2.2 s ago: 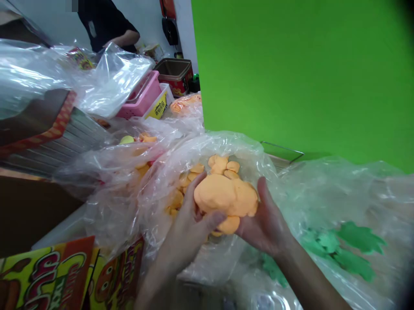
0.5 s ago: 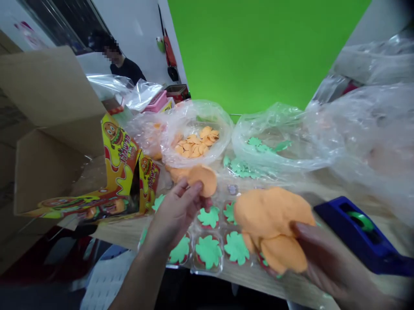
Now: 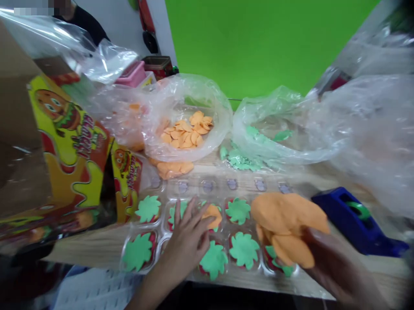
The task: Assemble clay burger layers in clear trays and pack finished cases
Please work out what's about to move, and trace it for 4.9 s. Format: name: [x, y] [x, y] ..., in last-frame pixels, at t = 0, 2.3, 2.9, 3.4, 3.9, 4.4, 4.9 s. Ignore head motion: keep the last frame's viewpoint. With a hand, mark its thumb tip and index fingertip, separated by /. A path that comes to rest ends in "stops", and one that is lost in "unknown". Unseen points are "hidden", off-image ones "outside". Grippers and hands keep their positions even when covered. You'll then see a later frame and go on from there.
first bunch of orange clay slices: [288, 224] hidden [212, 127] [212, 127] hidden hidden hidden
orange clay slice: [212, 216] hidden hidden hidden hidden [210, 204] [210, 204]
orange clay slice: hidden hidden hidden [195, 126] [200, 129] [233, 147] [214, 124]
left hand: [210, 232]/[222, 222] [175, 151]/[174, 158] [183, 134]/[181, 133] unknown

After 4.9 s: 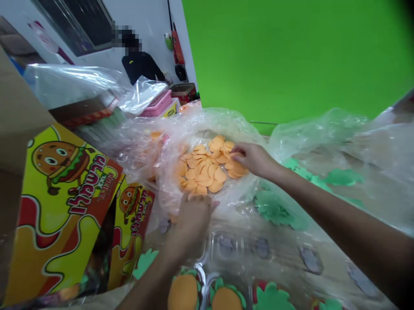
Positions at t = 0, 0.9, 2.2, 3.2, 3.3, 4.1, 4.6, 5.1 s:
orange clay slice: [237, 158] [229, 176] [240, 158] [240, 158] [240, 158] hidden hidden hidden
small stack of orange clay slices: hidden hidden hidden hidden hidden hidden [220, 153] [234, 141]
left hand: [217, 203]/[211, 205] [210, 168]/[214, 165] [196, 206]/[195, 212] unknown
right hand: [239, 157]/[235, 156] [231, 169]/[225, 166] [206, 184]/[198, 174] [213, 181]/[201, 174] [211, 180]/[201, 173] [221, 149]/[220, 147] [220, 157]/[220, 146] [235, 136]/[232, 139]

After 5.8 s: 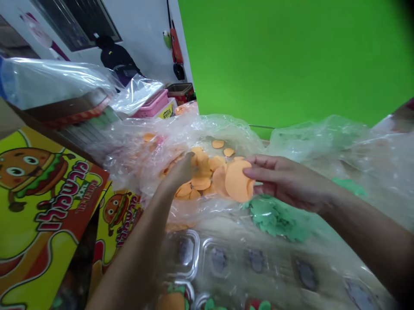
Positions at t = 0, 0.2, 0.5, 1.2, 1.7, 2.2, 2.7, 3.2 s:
small stack of orange clay slices: [235, 180] [248, 221] [247, 174] [298, 222] [244, 258] hidden hidden hidden
clump of orange clay slices: hidden hidden [203, 176] [233, 239] [234, 257] hidden hidden hidden
right hand: [246, 171]/[240, 167] [267, 208]/[253, 195] [259, 169]/[256, 166] [308, 214]/[289, 198] [275, 204]/[235, 203] unknown

